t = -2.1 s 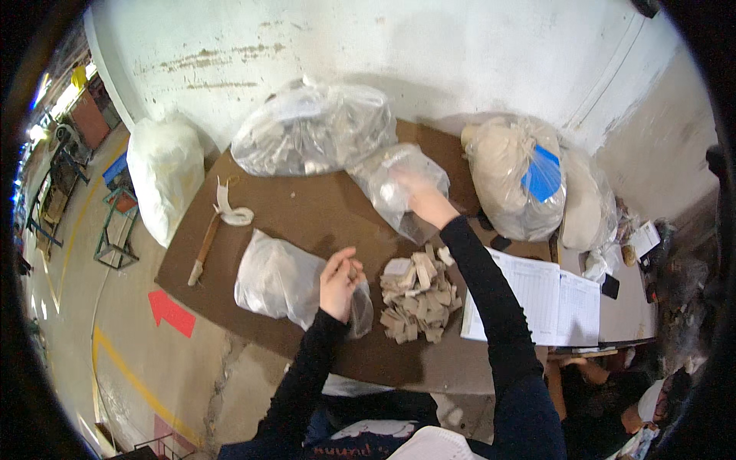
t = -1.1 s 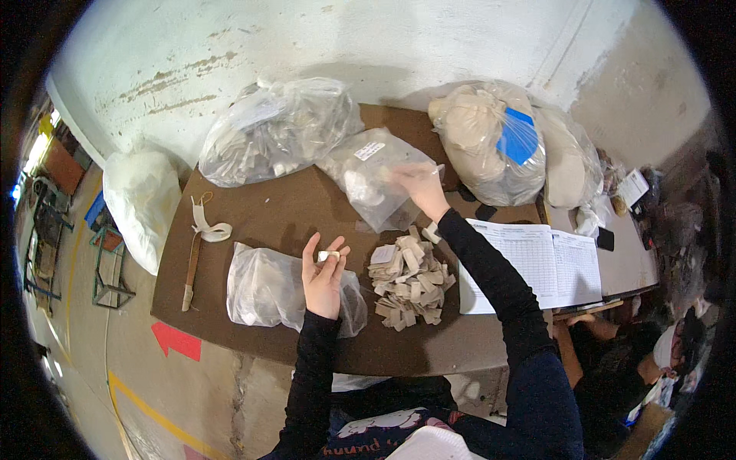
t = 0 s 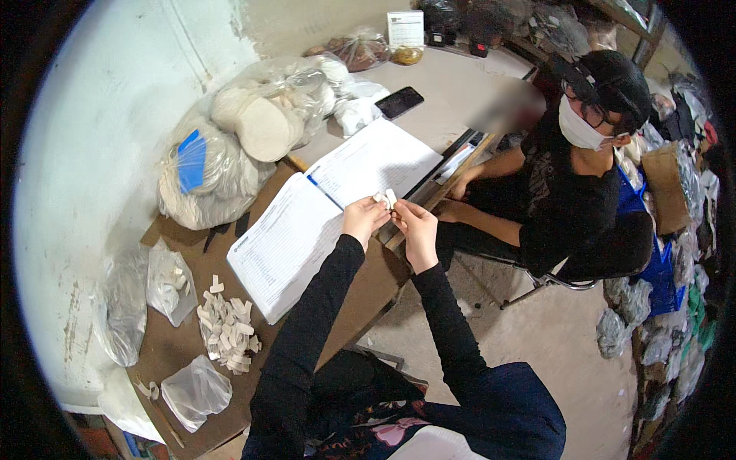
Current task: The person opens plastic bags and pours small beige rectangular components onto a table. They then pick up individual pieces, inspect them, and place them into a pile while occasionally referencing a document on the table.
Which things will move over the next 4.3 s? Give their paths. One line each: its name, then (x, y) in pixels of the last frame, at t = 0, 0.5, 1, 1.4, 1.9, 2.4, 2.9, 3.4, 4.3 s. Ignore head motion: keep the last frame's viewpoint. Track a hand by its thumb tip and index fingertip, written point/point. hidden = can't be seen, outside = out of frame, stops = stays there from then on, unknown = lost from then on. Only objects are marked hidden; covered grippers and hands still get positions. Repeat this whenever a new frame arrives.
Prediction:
small bunch of beige pieces: (381, 199) (382, 202) (370, 205) (369, 208) (373, 211) (296, 299) (233, 372) (233, 373) (226, 371)
yellowish rectangular piece: (391, 198) (391, 201) (380, 204) (380, 209) (381, 208) (389, 206) (303, 240) (183, 300) (183, 300)
left hand: (382, 201)/(385, 199) (384, 203)/(389, 202) (368, 201)/(376, 202) (369, 207)/(372, 207) (380, 218)/(374, 205) (309, 255)/(310, 247) (235, 374)/(236, 371) (235, 373)/(233, 368) (227, 375)/(226, 367)
right hand: (399, 203)/(395, 201) (400, 206)/(397, 204) (392, 208)/(388, 206) (388, 213)/(385, 211) (390, 214)/(388, 211) (397, 213)/(397, 211) (307, 246)/(301, 244) (179, 289)/(172, 278) (226, 317)/(222, 312)

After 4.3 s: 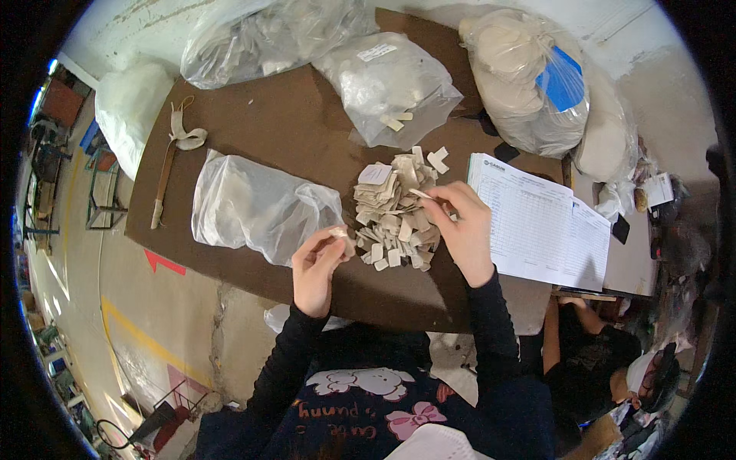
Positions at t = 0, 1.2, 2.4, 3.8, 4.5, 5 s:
small bunch of beige pieces: (342, 237) (393, 243) (381, 240) (367, 244) (365, 244) (400, 252)
beige rectangular piece: (421, 194) (407, 244) (448, 242) (452, 240) hidden hidden
beige rectangular piece: hidden hidden hidden hidden (424, 241) (418, 258)
left hand: (340, 243)/(345, 231) (400, 258)/(395, 232) (389, 252)/(385, 233) (375, 255)/(376, 248) (375, 255)/(375, 249) (398, 260)/(398, 252)
right hand: (427, 205)/(430, 197) (418, 248)/(420, 224) (449, 242)/(446, 239) (448, 244)/(446, 236) (437, 244)/(446, 249) (425, 259)/(419, 253)

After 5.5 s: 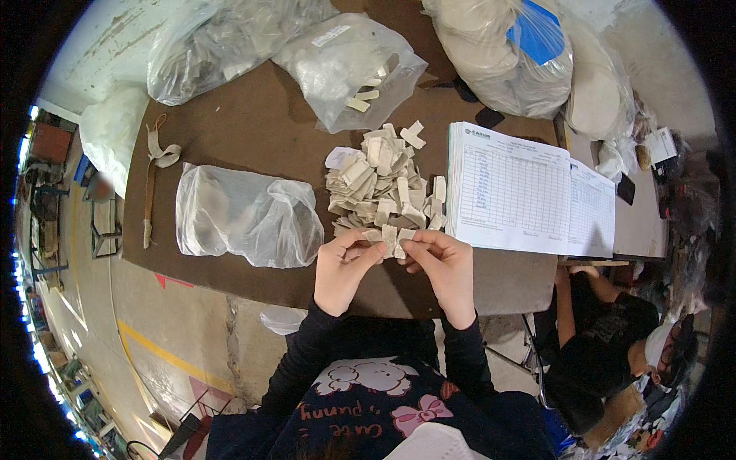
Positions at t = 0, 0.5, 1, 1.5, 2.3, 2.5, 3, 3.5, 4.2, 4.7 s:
small bunch of beige pieces: (383, 238) (378, 238) (368, 236) (371, 235) (377, 241) (379, 246) (314, 230) (296, 226) stops
beige rectangular piece: hidden hidden hidden (426, 227) (387, 239) (391, 245) (433, 224) (432, 228) stops
left hand: (382, 247)/(381, 240) (376, 249)/(376, 240) (368, 246)/(366, 241) (372, 245)/(371, 237) (375, 253)/(376, 241) (380, 256)/(381, 244) (312, 239)/(311, 232) (295, 234)/(293, 231) (295, 232)/(282, 214) (286, 235)/(271, 218)
right hand: (409, 244)/(405, 239) (423, 237)/(421, 232) (418, 218)/(423, 206) (433, 227)/(433, 218) (399, 250)/(400, 241) (398, 254)/(399, 247) (440, 233)/(447, 219) (440, 234)/(446, 224) (436, 234)/(443, 220) (442, 232)/(445, 230)

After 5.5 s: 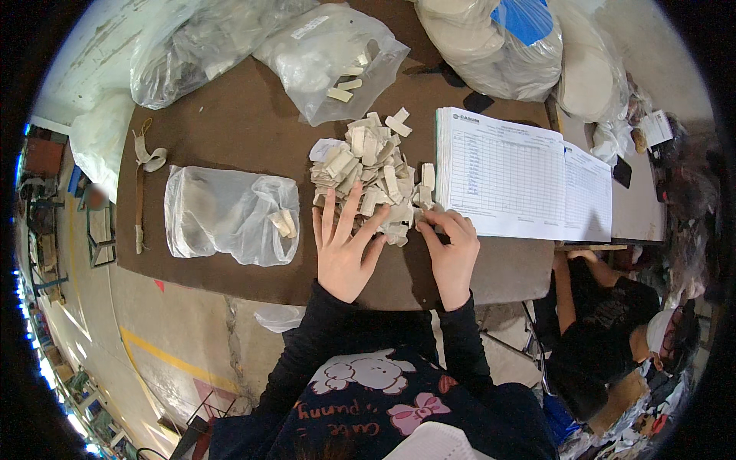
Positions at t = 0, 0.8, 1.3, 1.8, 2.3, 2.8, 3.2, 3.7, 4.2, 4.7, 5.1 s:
beige rectangular pieces: hidden hidden hidden (437, 205) (447, 207) (449, 200) (460, 210) (445, 204) (459, 198) (546, 198) (498, 196)
right hand: (427, 225)/(432, 215) (451, 208)/(454, 199) (433, 204)/(439, 198) (435, 219)/(437, 217) (450, 218)/(451, 218) (456, 210)/(459, 208) (456, 212)/(465, 207) (450, 211)/(457, 211) (458, 212)/(462, 207) (546, 207)/(552, 201) (512, 207)/(514, 200)

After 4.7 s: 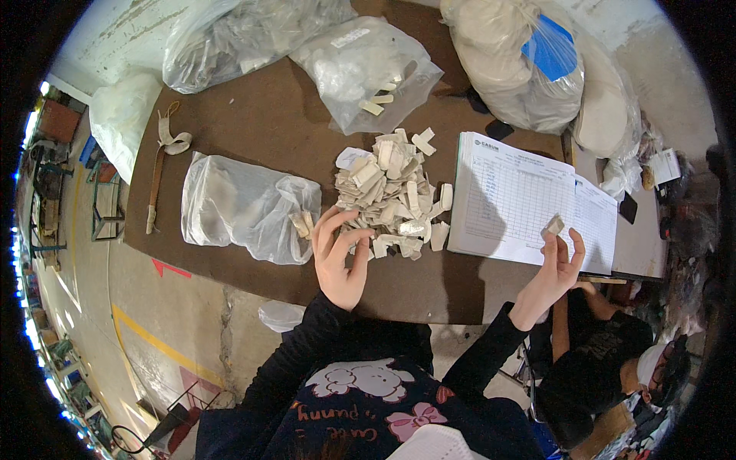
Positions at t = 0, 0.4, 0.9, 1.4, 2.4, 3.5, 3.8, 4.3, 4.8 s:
beige rectangular pieces: (553, 227) (508, 221) stops
beige rectangular piece: (446, 197) (446, 197) (446, 197) (452, 195) (433, 206) hidden hidden hidden hidden
left hand: (361, 240)/(367, 233) (362, 240)/(367, 232) (360, 240)/(366, 232) (359, 241)/(366, 234) (356, 242)/(363, 235) (321, 227)/(315, 211) (390, 234)/(385, 217) (197, 213)/(174, 211) (225, 219)/(218, 207)
right hand: (553, 235)/(559, 230) (520, 233)/(523, 226) (455, 206)/(461, 194) (459, 199)/(462, 193) (443, 212)/(442, 205) (458, 213)/(456, 208) (425, 237)/(422, 229) (338, 250)/(329, 240) (333, 239)/(329, 219)

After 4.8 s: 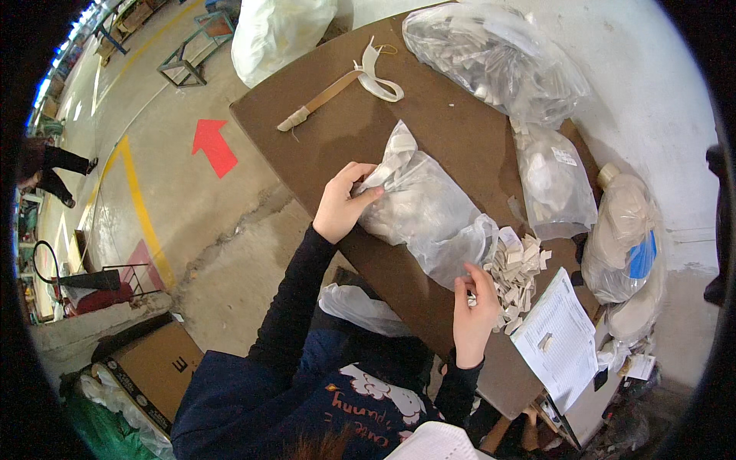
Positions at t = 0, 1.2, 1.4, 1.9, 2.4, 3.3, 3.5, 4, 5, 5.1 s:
translucent plastic bag: (423, 207) (398, 204) (398, 205) (396, 204) (392, 203) (399, 208) stops
white paper label: (508, 237) (508, 237) (508, 237) (508, 237) (508, 237) (498, 227) (516, 229) (530, 242) (526, 240) (525, 239)
left hand: (379, 192)/(377, 174) (341, 156)/(333, 144) (342, 157)/(334, 146) (344, 160)/(337, 149) (343, 161)/(335, 150) (490, 235)/(510, 226) (509, 225)/(518, 215) (514, 243)/(529, 229) (509, 239)/(526, 226) (508, 239)/(526, 226)
right hand: (462, 283)/(469, 267) (556, 344)/(567, 333) (549, 349)/(558, 339) (554, 353)/(562, 341) (555, 358)/(564, 345) (543, 336)/(558, 323) (524, 298)/(530, 285) stops

